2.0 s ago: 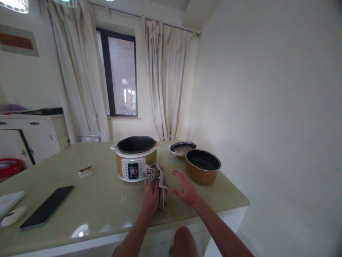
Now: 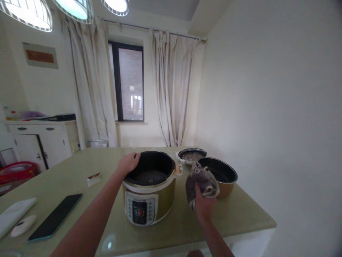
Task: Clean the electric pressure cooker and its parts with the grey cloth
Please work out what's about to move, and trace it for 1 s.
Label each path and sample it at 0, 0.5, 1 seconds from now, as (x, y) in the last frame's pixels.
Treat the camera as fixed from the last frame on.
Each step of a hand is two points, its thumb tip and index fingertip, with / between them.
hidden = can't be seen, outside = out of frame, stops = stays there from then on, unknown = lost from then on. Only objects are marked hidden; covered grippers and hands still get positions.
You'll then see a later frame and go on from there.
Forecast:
grey patterned cloth: (201, 184) (141, 160) (156, 174)
left hand: (140, 153)/(137, 158) (134, 149)/(134, 156) (135, 151)/(136, 158)
right hand: (197, 181)/(204, 177) (143, 169)/(143, 171) (146, 167)/(152, 169)

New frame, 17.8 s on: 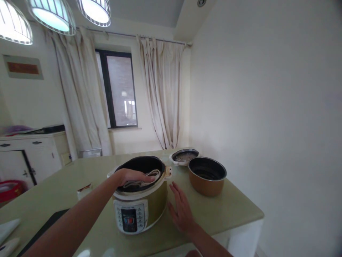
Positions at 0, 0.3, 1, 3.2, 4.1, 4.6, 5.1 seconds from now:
grey patterned cloth: (145, 180) (146, 183) (131, 183) (131, 183) (138, 182) (141, 181) (131, 182)
left hand: (155, 178)/(151, 190) (151, 186)/(155, 184) (135, 188)/(132, 185) (143, 182)/(136, 184) unknown
right hand: (169, 204)/(168, 185) (165, 210)/(166, 187) stops

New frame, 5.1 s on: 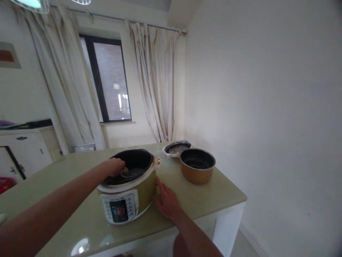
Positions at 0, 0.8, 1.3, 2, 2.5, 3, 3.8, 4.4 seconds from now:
grey patterned cloth: (122, 173) (128, 165) (131, 172) (115, 175) (141, 166) (115, 173) (114, 175) (130, 169)
left hand: (119, 176)/(123, 173) (132, 159)/(134, 160) (138, 169)/(141, 169) (119, 176)/(122, 176) (143, 158)/(147, 160) (118, 176)/(122, 177) (119, 173)/(124, 171) (130, 172)/(138, 157)
right hand: (156, 198)/(157, 176) (155, 198)/(157, 177) (155, 198)/(157, 176) (155, 198)/(157, 176) (156, 198)/(157, 176) (156, 198)/(157, 176) (157, 197)/(158, 176) (158, 203)/(157, 186)

